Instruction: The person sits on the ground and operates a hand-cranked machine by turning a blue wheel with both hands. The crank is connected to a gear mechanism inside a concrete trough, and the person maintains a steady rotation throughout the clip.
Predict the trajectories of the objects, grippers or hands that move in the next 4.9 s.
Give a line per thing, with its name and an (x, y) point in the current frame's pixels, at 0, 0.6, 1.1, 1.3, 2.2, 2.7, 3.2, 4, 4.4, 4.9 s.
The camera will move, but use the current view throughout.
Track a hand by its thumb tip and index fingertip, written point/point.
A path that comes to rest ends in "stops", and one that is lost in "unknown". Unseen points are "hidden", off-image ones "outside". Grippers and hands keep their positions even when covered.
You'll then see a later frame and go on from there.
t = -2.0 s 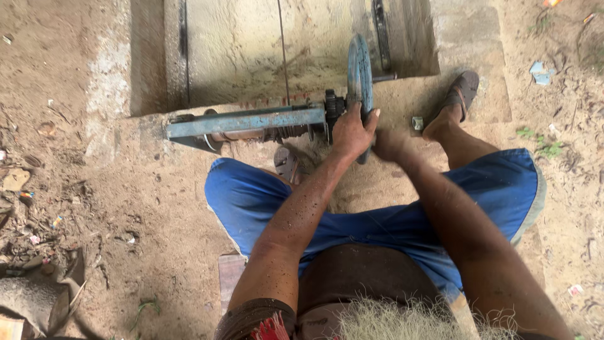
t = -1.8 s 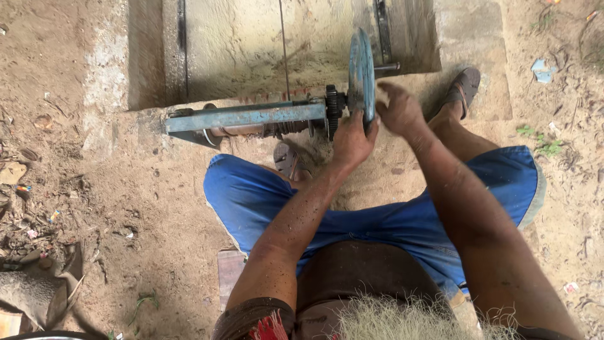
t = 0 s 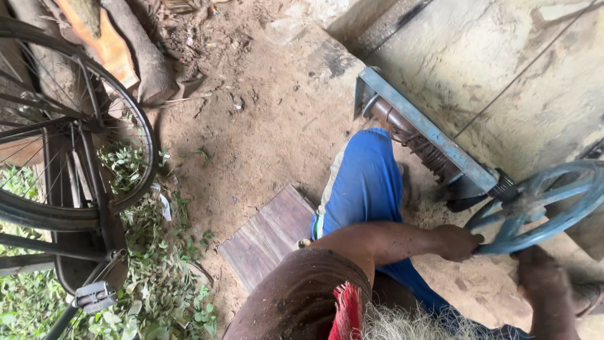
blue crank wheel: (538, 208) (547, 220) (565, 250) (555, 221) (562, 208) (545, 216) (554, 213) (556, 208) (541, 214) (545, 217)
left hand: (471, 259)/(476, 248) (575, 251)/(554, 231) (514, 288)/(522, 269) (498, 259)/(515, 246) outside/(595, 217) (517, 268)/(512, 252) (541, 212)/(527, 207) (541, 254)/(525, 236) (483, 265)/(483, 251) (565, 198)/(553, 190)
right hand: (521, 250)/(522, 247) (504, 244)/(532, 232) outside/(599, 226) (578, 226)/(586, 224) (525, 231)/(550, 229) (562, 223)/(582, 221) (530, 229)/(547, 227) outside (560, 200)/(550, 220) (496, 236)/(514, 225)

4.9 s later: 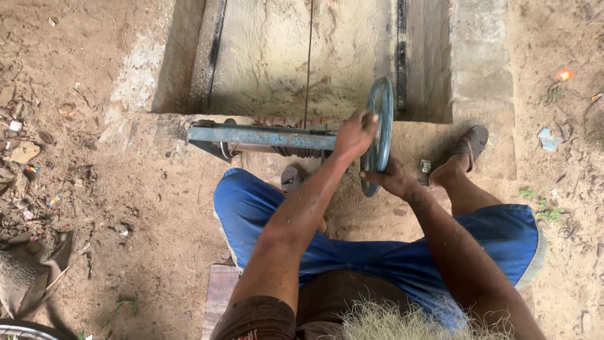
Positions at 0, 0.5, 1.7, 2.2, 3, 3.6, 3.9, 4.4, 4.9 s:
left hand: (376, 116)/(370, 114) (396, 124)/(380, 122) (362, 136)/(360, 139) (394, 128)/(377, 121) (378, 190)/(375, 187) (397, 106)/(382, 112) (393, 123)/(377, 122) (389, 173)/(373, 151) (358, 162)/(354, 161)
right hand: (362, 175)/(370, 155) (361, 199)/(363, 160) (369, 166)/(367, 169) (375, 198)/(377, 188) (378, 124)/(387, 131) (370, 175)/(375, 167) (372, 186)/(373, 169) (388, 109)/(399, 101) (369, 158)/(370, 166)

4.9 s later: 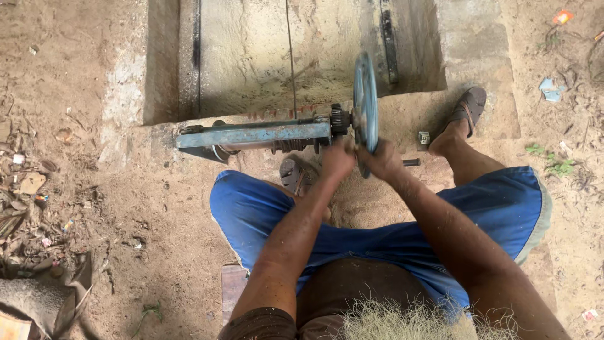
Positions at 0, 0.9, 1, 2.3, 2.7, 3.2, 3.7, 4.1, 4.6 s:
blue crank wheel: (365, 112) (366, 117) (365, 118) (364, 111) (367, 111) (369, 110) (378, 111) (382, 103) (376, 99)
left hand: (350, 149)/(346, 149) (379, 173)/(370, 167) (370, 182)/(369, 175) (380, 135)/(365, 125) (377, 166)/(367, 155) (361, 158)/(367, 146) (402, 72)/(394, 91) (408, 93)/(388, 82) (402, 118)/(386, 105)
right hand: (358, 145)/(361, 152) (363, 87)/(374, 85) (360, 106)/(365, 119) (393, 110)/(396, 90) (374, 103)/(384, 70) (383, 116)/(392, 96) (393, 141)/(401, 120) (407, 147)/(412, 132) (365, 64)/(367, 75)

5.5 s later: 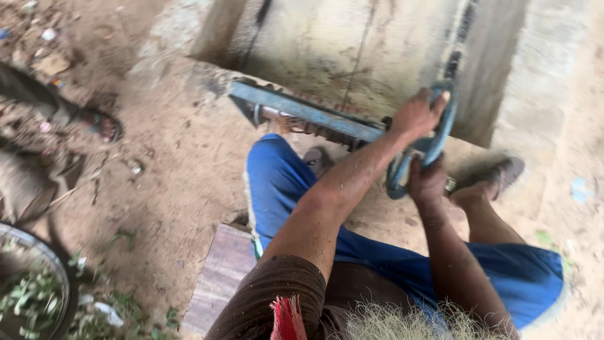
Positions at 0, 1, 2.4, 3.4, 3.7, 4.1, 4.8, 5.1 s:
left hand: (446, 95)/(427, 97) (437, 167)/(424, 153) (451, 125)/(432, 114) (402, 154)/(397, 156) (455, 114)/(433, 114) (440, 162)/(427, 148) (394, 190)/(396, 182) (423, 122)/(416, 119)
right hand: (416, 157)/(429, 147) (454, 109)/(452, 110) (437, 164)/(426, 156) (419, 148)/(423, 146) (394, 181)/(395, 179) (448, 178)/(449, 174) (430, 130)/(431, 132) (416, 156)/(420, 154)

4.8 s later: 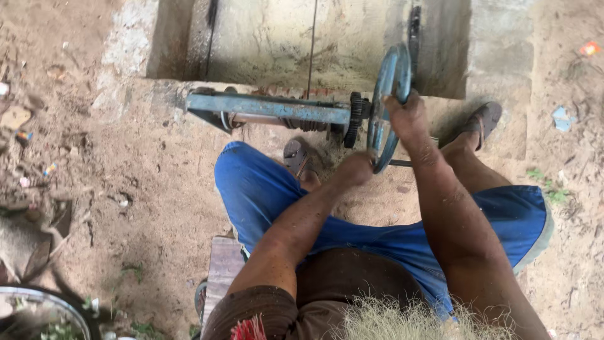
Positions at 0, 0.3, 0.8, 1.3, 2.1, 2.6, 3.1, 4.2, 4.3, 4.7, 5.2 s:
left hand: (372, 168)/(372, 160) (384, 94)/(378, 92) (415, 77)/(395, 78) (403, 135)/(388, 111) (365, 137)/(365, 135) (412, 84)/(394, 91) (402, 127)/(387, 112) (389, 88)/(382, 90) (403, 74)/(385, 75) (406, 103)/(389, 104) (389, 169)/(381, 161)
right hand: (391, 103)/(394, 103) (383, 131)/(387, 127) (378, 150)/(384, 143) (424, 74)/(416, 78) (380, 141)/(382, 142) (363, 168)/(367, 163) (425, 103)/(428, 97) (380, 139)/(406, 117) (378, 146)/(405, 124) (396, 147)/(398, 151) (391, 83)/(396, 92)

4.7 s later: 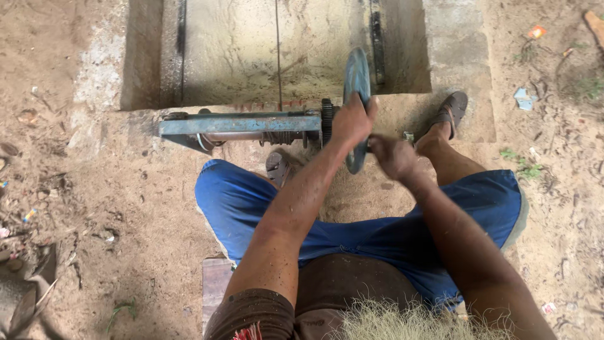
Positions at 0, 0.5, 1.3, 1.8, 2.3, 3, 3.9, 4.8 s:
left hand: (374, 98)/(359, 101) (369, 164)/(360, 157) (354, 85)/(347, 86) (376, 96)/(360, 98) (375, 154)/(364, 142) (355, 91)/(349, 93) (376, 115)/(359, 104) (347, 104)/(340, 107)
right hand: (372, 142)/(375, 145) (356, 81)/(363, 89) (357, 141)/(360, 143) (347, 173)/(357, 166) (368, 70)/(369, 76) (357, 136)/(366, 129) (384, 82)/(386, 69) (359, 132)/(362, 133)

